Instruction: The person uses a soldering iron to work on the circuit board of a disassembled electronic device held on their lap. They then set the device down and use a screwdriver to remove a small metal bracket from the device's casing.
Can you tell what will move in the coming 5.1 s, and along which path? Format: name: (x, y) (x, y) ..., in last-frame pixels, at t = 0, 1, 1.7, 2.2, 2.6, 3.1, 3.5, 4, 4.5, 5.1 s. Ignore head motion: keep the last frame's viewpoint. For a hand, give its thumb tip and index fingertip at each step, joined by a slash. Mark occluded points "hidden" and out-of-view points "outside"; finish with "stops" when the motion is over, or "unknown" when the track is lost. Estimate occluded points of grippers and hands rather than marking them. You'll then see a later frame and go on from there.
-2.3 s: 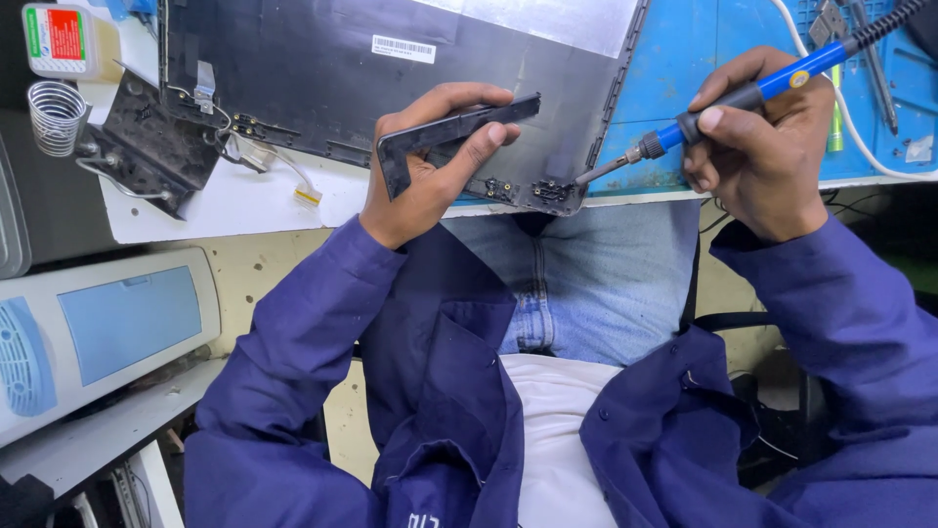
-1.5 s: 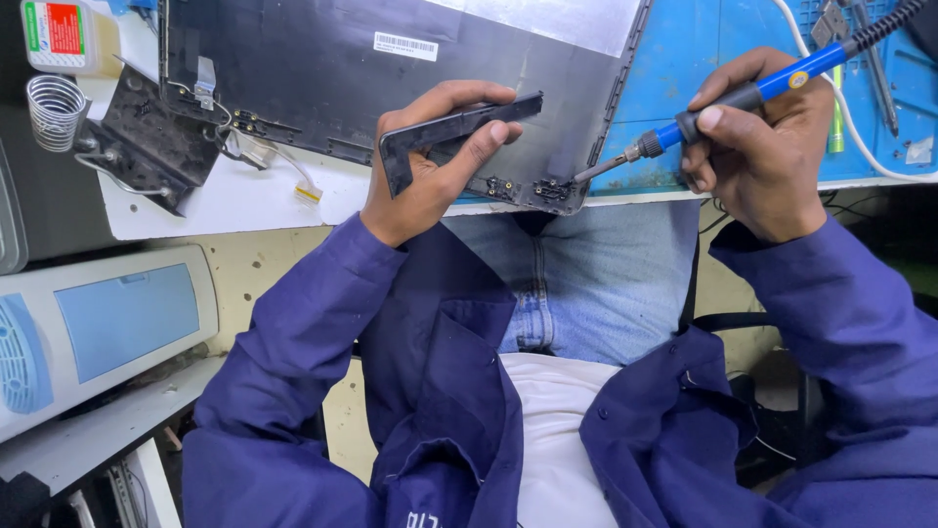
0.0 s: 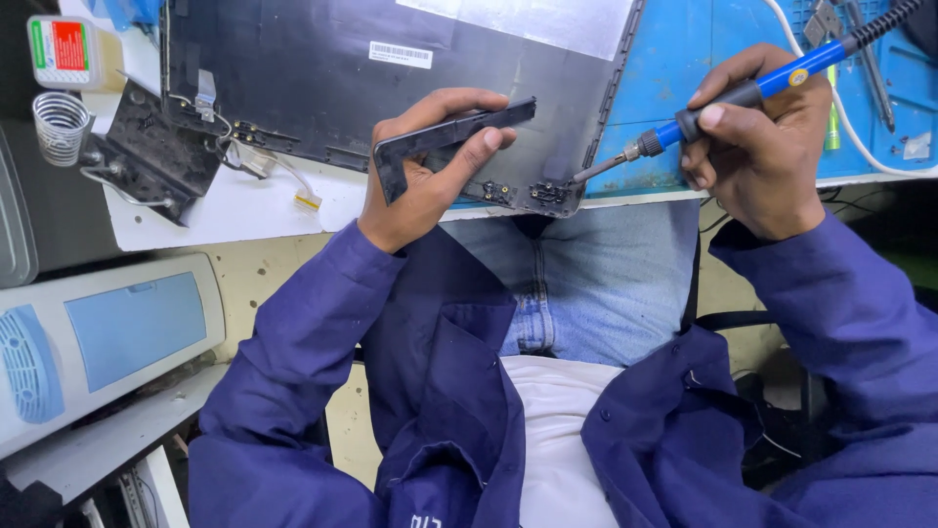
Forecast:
right hand: (698, 106)/(702, 101) (689, 122)/(687, 115) (683, 120)/(686, 114) (686, 116)/(690, 111) (688, 106)/(692, 106) (694, 110)/(698, 106) (720, 98)/(707, 97) (688, 115)/(696, 105) (686, 122)/(686, 109) (691, 128)/(691, 118)

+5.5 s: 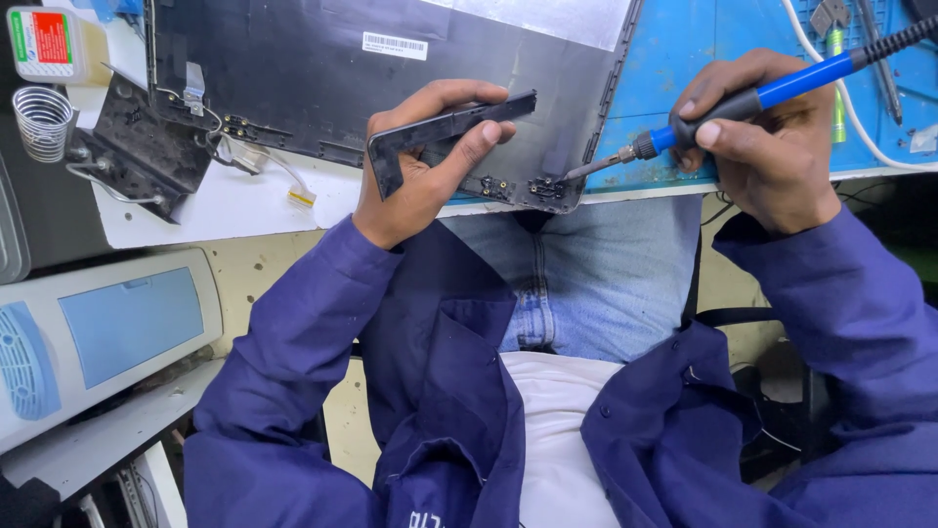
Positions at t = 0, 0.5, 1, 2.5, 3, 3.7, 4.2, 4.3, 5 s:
blue soldering iron: (736, 107) (743, 106) (741, 90) (733, 85) (730, 85) stops
right hand: (695, 123)/(697, 109) (701, 124)/(701, 113) (693, 96)/(705, 98) (687, 79)/(699, 92) stops

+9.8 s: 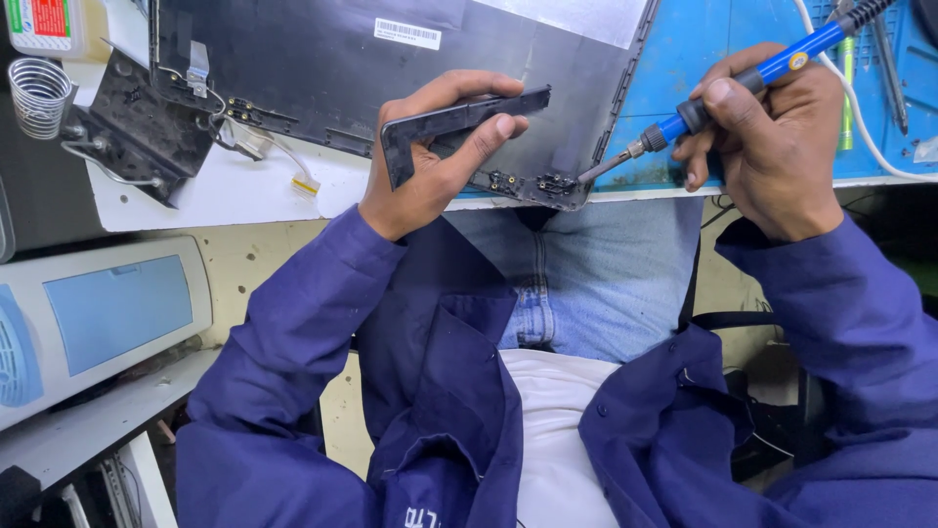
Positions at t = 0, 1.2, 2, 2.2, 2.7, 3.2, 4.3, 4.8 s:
blue soldering iron: (743, 84) (742, 81) (749, 78) (749, 81) (745, 83) (754, 82) (769, 82) (901, 83)
black L-shaped plastic piece: (451, 117) (450, 118) (451, 118) (450, 117) (450, 118) (450, 117) (458, 132) (461, 208)
left hand: (515, 120)/(516, 92) (514, 120)/(517, 92) (515, 121)/(516, 92) (515, 120)/(516, 92) (515, 120)/(516, 92) (514, 119)/(516, 93) (513, 127)/(518, 99) (513, 167)/(526, 134)
right hand: (707, 80)/(706, 96) (714, 79)/(704, 94) (717, 73)/(711, 90) (720, 76)/(712, 90) (719, 84)/(708, 91) (729, 79)/(716, 90) (754, 72)/(738, 89) (854, 77)/(835, 98)

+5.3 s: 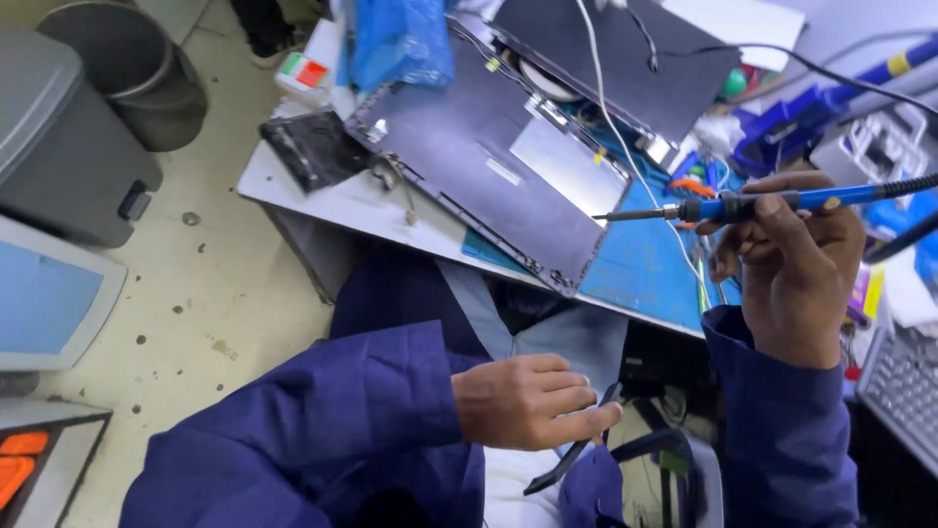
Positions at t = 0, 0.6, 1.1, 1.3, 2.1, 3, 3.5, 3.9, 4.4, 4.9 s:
blue soldering iron: (777, 202) (479, 119) (440, 112) (421, 115) (387, 128) stops
black L-shaped plastic piece: (577, 446) (557, 458) (574, 416) (577, 420) (581, 425) (577, 433) (567, 435) (547, 443) (544, 454) (548, 471)
dark gray laptop lid cover: (492, 161) (492, 161) (492, 161) (492, 161) (492, 161) (492, 161) (515, 194) (532, 199) (559, 262) (584, 294)
left hand: (605, 425)/(613, 407) (593, 436)/(606, 411) (568, 386)/(596, 394) (571, 390)/(597, 396) (586, 398)/(606, 403) (582, 405)/(603, 411) (574, 405)/(594, 413) (564, 425)/(595, 424) (557, 426)/(594, 436) (581, 441)/(593, 446)
right hand: (757, 199)/(747, 195) (478, 108)/(477, 111) (436, 97)/(440, 113) (416, 104)/(423, 115) (382, 119)/(378, 121) (482, 233)/(485, 219) (493, 264)/(502, 247) (507, 268)/(508, 266) (545, 346)/(550, 344) (600, 378)/(578, 372)

